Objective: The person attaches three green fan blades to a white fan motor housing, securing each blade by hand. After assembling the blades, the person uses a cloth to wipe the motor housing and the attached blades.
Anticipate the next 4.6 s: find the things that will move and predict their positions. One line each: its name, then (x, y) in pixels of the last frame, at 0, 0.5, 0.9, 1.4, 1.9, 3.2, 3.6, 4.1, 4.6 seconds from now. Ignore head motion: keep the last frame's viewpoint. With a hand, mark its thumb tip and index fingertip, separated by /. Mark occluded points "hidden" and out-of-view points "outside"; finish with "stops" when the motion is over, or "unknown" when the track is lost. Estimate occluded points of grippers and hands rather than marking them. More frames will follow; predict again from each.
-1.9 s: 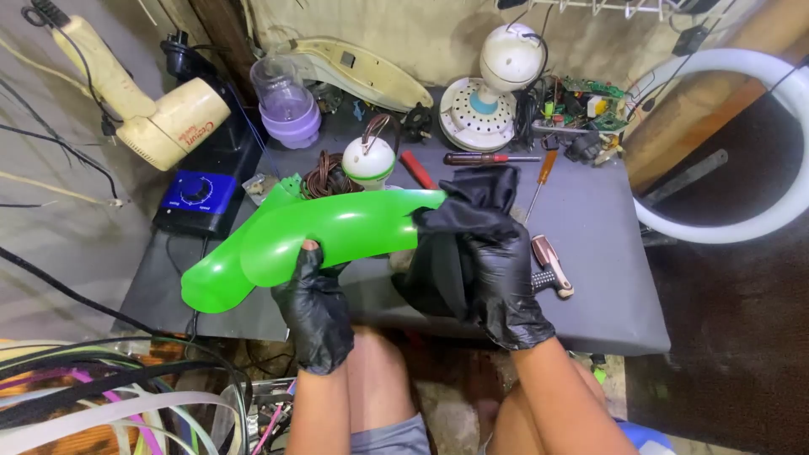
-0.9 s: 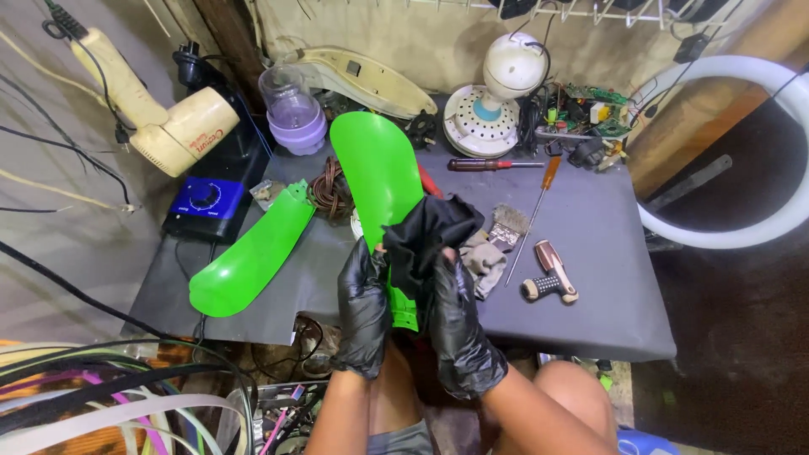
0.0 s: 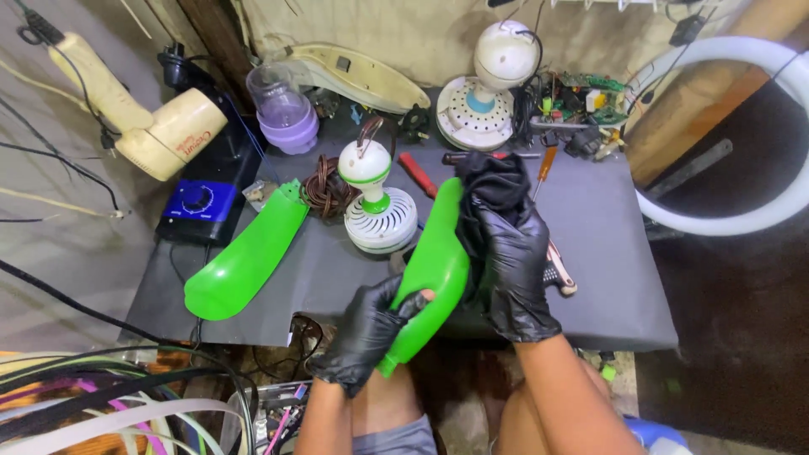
green fan blade: (430, 276) (408, 241) (361, 254) (334, 218) (418, 236) (379, 239) (348, 260) (343, 279) (304, 269)
black cloth: (487, 209) (484, 228) (450, 252) (449, 233) (462, 228) (445, 237) (432, 234) (406, 227) (380, 250)
left hand: (441, 296)/(439, 282) (347, 248)/(319, 232) (286, 232)/(281, 227) (378, 244)/(359, 230) (429, 247)/(418, 240) (403, 282)/(349, 228) (353, 302)/(344, 260) (358, 313)/(365, 279) (349, 283)/(325, 232)
right hand: (453, 195)/(466, 177) (470, 198)/(478, 195) (431, 239)/(434, 234) (426, 219)/(425, 214) (432, 215)/(433, 225) (405, 223)/(415, 216) (421, 216)/(431, 203) (388, 220)/(388, 200) (374, 226)/(368, 207)

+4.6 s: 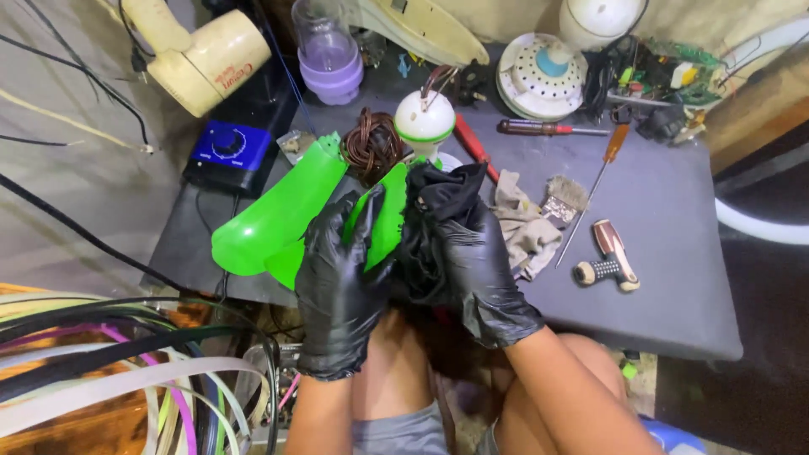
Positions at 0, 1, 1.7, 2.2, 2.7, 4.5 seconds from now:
green fan blade: (360, 234) (282, 205) (284, 206) (282, 204) (276, 209) (276, 209)
black cloth: (436, 221) (472, 221) (465, 229) (488, 245) (532, 230) (681, 252)
crumpled beige rag: (522, 230) (522, 230) (522, 230) (522, 230) (495, 207) hidden
left hand: (395, 254)/(378, 194) (323, 221)/(301, 185) (327, 200)/(301, 166) (335, 198)/(299, 152) (484, 263)/(484, 235) (628, 295)/(627, 221)
right hand: (433, 193)/(427, 170) (473, 190)/(483, 164) (473, 209)/(499, 160) (525, 225)/(554, 161) (485, 270)/(488, 209) (745, 265)/(675, 180)

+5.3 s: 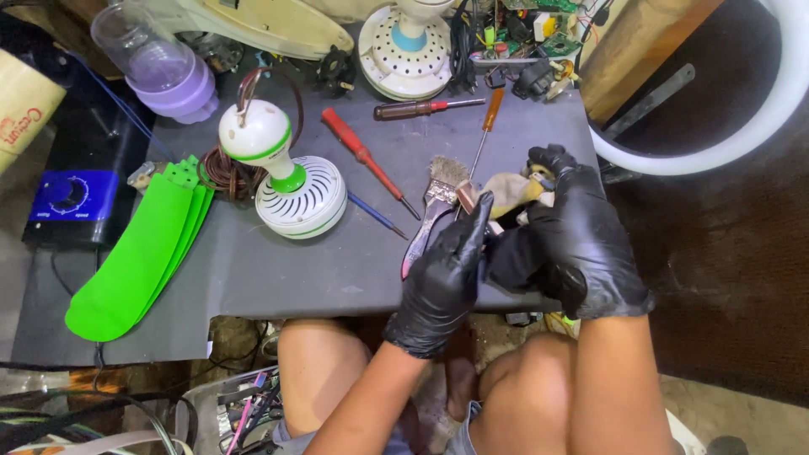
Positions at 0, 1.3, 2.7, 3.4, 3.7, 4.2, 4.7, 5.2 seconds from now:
green fan blade: (135, 257) (135, 257) (371, 231) (370, 232) (370, 259) (436, 297) stops
black cloth: (525, 259) (548, 261) stops
white and green fan motor housing: (284, 173) (284, 173) (284, 173) (298, 182) (308, 191) (255, 190) (267, 192) (278, 193)
crumpled beige rag: (518, 192) (517, 218) stops
copper and white torch lighter: (474, 206) (488, 223) stops
left hand: (480, 236)/(490, 201) (248, 255)/(237, 256) (310, 249)/(272, 215) (292, 187)/(274, 184) (289, 194)/(278, 181) (258, 198)/(268, 183) (271, 212)/(271, 189) (281, 215)/(265, 189)
right hand: (524, 193)/(532, 154) (378, 261)/(357, 206) (354, 184)/(359, 184) (340, 176)/(359, 179) (336, 183)/(354, 182) (354, 246)/(361, 252) (357, 252)/(365, 252) (366, 248)/(365, 243)

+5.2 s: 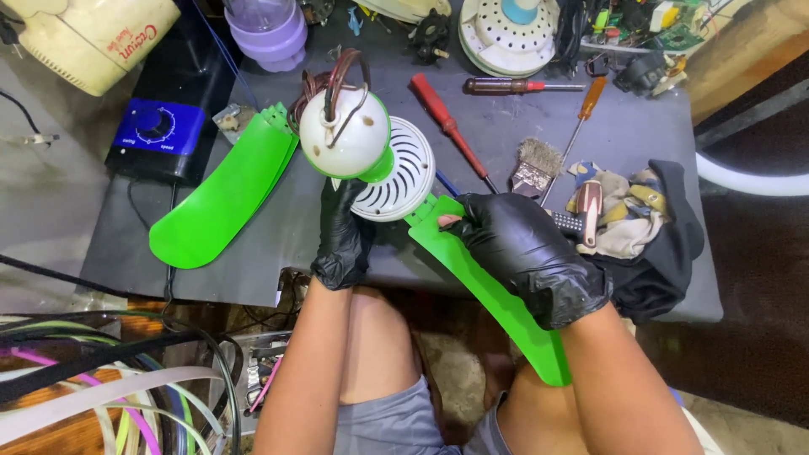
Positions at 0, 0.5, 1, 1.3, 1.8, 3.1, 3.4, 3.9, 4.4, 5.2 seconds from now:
green fan blade: (497, 288) (496, 285) (499, 250) (496, 242) (535, 239) (620, 162) (625, 118) (563, 127) (593, 118) (566, 124)
white and green fan motor housing: (370, 154) (383, 160) (382, 156) (378, 157) (375, 153) (421, 160) (442, 149) (442, 144) (455, 136) (439, 142)
left hand: (366, 178)/(352, 149) (373, 182)/(359, 154) (375, 180)/(350, 147) (370, 176)/(338, 143) (372, 174)/(332, 140) (352, 189)/(373, 164) (320, 168)/(306, 164) (307, 182)/(256, 144) (269, 170)/(227, 153) (268, 182)/(265, 165)
right hand: (454, 224)/(451, 218) (451, 215)/(451, 209) (445, 190)/(454, 177) (461, 197)/(456, 166) (439, 235)/(417, 158) (431, 174)/(450, 159) (462, 156)/(466, 145) (459, 145)/(447, 139) (474, 137)/(466, 128) (455, 142)/(444, 135)

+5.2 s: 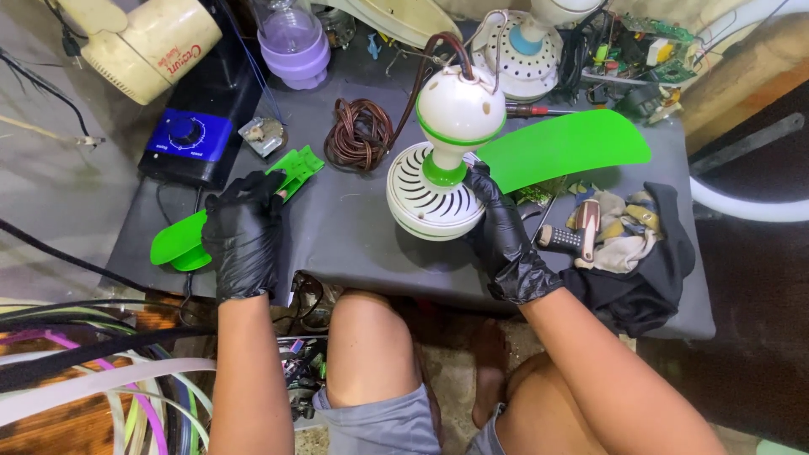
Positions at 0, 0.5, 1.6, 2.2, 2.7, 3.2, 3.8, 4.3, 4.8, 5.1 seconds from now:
green fan blade: (562, 145) (543, 157) (578, 213) (582, 238) (582, 240) (593, 239) (581, 242) (581, 247) (586, 250) (588, 254)
green fan blade: (234, 209) (282, 217) (335, 235) (323, 263) (338, 267) (341, 268) (344, 270) (334, 283) stops
white and green fan motor housing: (446, 158) (459, 153) (438, 149) (451, 135) (446, 129) (443, 129) (420, 139) (445, 132) (443, 134) (437, 137)
left hand: (285, 190)/(283, 174) (318, 248)/(352, 200) (395, 231)/(396, 201) (408, 222)/(374, 197) (394, 210)/(368, 205) (411, 230)/(386, 219) (422, 222)/(400, 203) (414, 232)/(378, 218) (418, 234)/(376, 230) (409, 237)/(386, 206)
right hand: (461, 159)/(451, 152) (476, 164)/(461, 163) (447, 173)/(446, 161) (459, 163)/(466, 154) (455, 161)/(462, 152) (445, 153)/(450, 141) (451, 179)/(450, 174) (444, 165)/(449, 155) (439, 165)/(446, 153) (444, 167)/(428, 149)

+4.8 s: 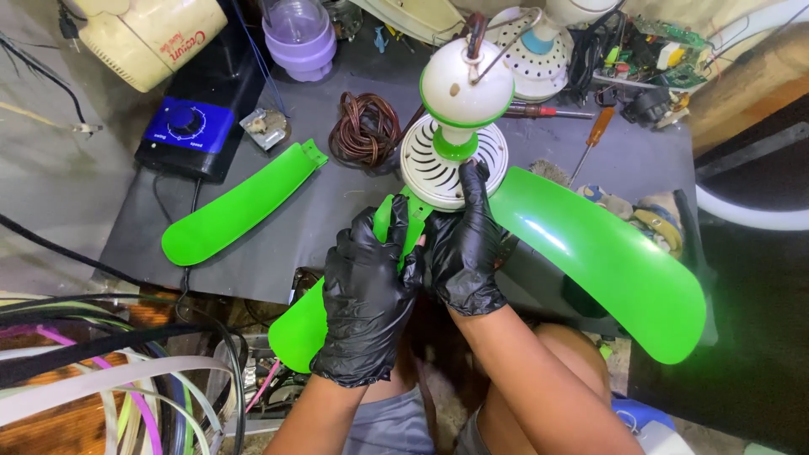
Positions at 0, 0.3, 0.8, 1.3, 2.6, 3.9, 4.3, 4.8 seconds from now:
green fan blade: (602, 257) (604, 260) (603, 260) (609, 251) (584, 132) (471, 35) (472, 26) (452, 1)
green fan blade: (345, 284) (345, 286) (340, 287) (356, 269) (472, 324) (592, 222) (616, 196) (637, 152)
white and green fan motor housing: (458, 133) (451, 136) (433, 140) (442, 134) (438, 141) (400, 139) (438, 156) (461, 148)
left hand: (428, 235)/(385, 230) (418, 237)/(395, 206) (430, 229)/(386, 215) (410, 208)/(387, 198) (397, 171)/(391, 153) (392, 167)/(402, 158) (429, 179)/(421, 170) (429, 198)/(426, 191)
right hand: (453, 165)/(459, 152) (458, 168)/(440, 148) (439, 169)/(448, 156) (451, 162)/(460, 147) (447, 152)/(443, 137) (477, 178)/(480, 161) (453, 169)/(457, 155) (469, 154)/(478, 144)

